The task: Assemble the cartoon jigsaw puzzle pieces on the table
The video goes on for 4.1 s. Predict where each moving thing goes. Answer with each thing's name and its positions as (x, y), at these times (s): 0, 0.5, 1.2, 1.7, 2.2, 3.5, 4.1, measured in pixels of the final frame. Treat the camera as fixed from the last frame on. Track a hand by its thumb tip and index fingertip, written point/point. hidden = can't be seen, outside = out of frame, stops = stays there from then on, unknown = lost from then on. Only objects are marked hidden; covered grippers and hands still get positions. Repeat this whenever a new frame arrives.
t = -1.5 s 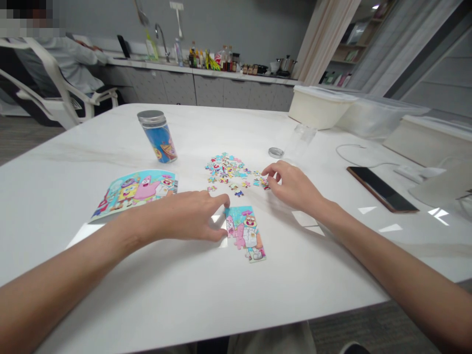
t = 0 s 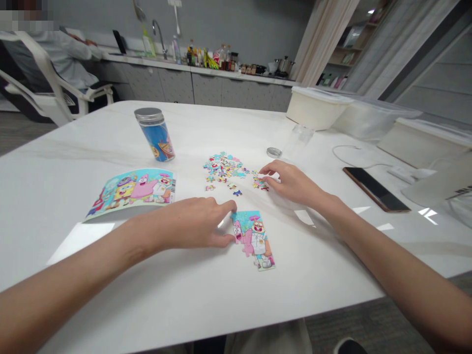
small pinkish jigsaw piece: (210, 188) (210, 188) (210, 188) (210, 188) (210, 188) (237, 198) (244, 248)
left hand: (228, 235)/(228, 219) (229, 234)/(227, 220) (229, 234)/(228, 219) (225, 221)/(221, 215) unknown
right hand: (266, 178)/(259, 177) (273, 177)/(264, 175) (262, 181)/(261, 182) (271, 175)/(270, 175) (269, 175)/(266, 171) (240, 197)/(237, 197) (255, 241)/(244, 243)

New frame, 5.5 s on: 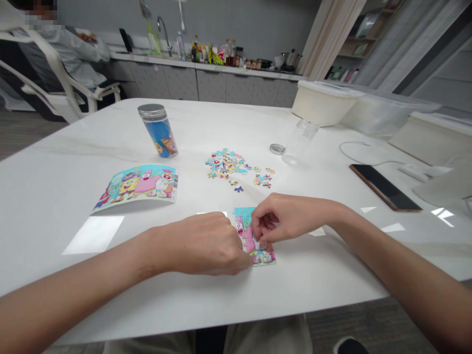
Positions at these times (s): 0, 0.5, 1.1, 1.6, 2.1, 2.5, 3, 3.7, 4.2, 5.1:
left hand: (238, 255)/(226, 271) (238, 258)/(230, 271) (235, 262)/(229, 275) (238, 263)/(242, 275) (234, 260)/(248, 262) (225, 238)/(234, 227) (237, 235)/(237, 210) (237, 234)/(235, 211) stops
right hand: (263, 245)/(259, 246) (263, 243)/(261, 244) (262, 244)/(263, 243) (262, 245)/(263, 244) (261, 244)/(261, 245) (256, 235)/(260, 235) (256, 199)/(259, 202) (257, 217)/(257, 207) (257, 221)/(257, 210) (259, 223)/(259, 210)

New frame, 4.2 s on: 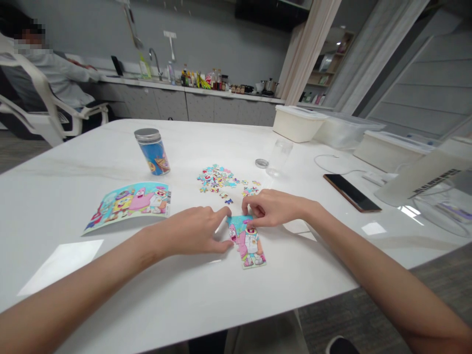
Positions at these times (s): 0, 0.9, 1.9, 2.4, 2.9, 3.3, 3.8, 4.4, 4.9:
left hand: (230, 242)/(226, 221) (230, 242)/(225, 223) (230, 241)/(225, 221) (232, 240)/(229, 220) (233, 235)/(236, 224) (239, 235)/(236, 212) unknown
right hand: (248, 230)/(247, 219) (249, 231)/(248, 219) (260, 184)/(257, 186) (261, 179)/(261, 179) (264, 186)/(261, 185) (257, 192)/(255, 182) (255, 197)/(250, 188) (247, 203)/(240, 193) (251, 200)/(244, 191)

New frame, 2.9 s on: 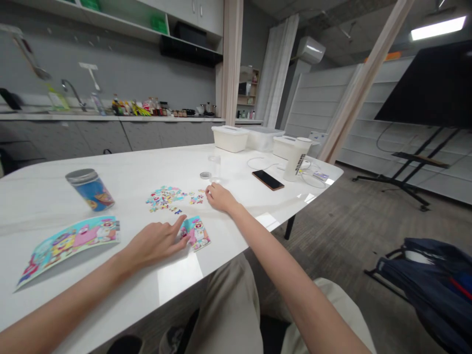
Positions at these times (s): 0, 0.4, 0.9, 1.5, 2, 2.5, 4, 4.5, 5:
left hand: (185, 237)/(188, 228) (189, 234)/(186, 219) unknown
right hand: (208, 193)/(206, 194) (203, 200)/(201, 193) (202, 204)/(197, 198) (194, 210)/(189, 205) (198, 207)/(192, 202) (195, 208)/(189, 204) (194, 208)/(189, 209) (201, 203)/(197, 204) (205, 207)/(197, 209)

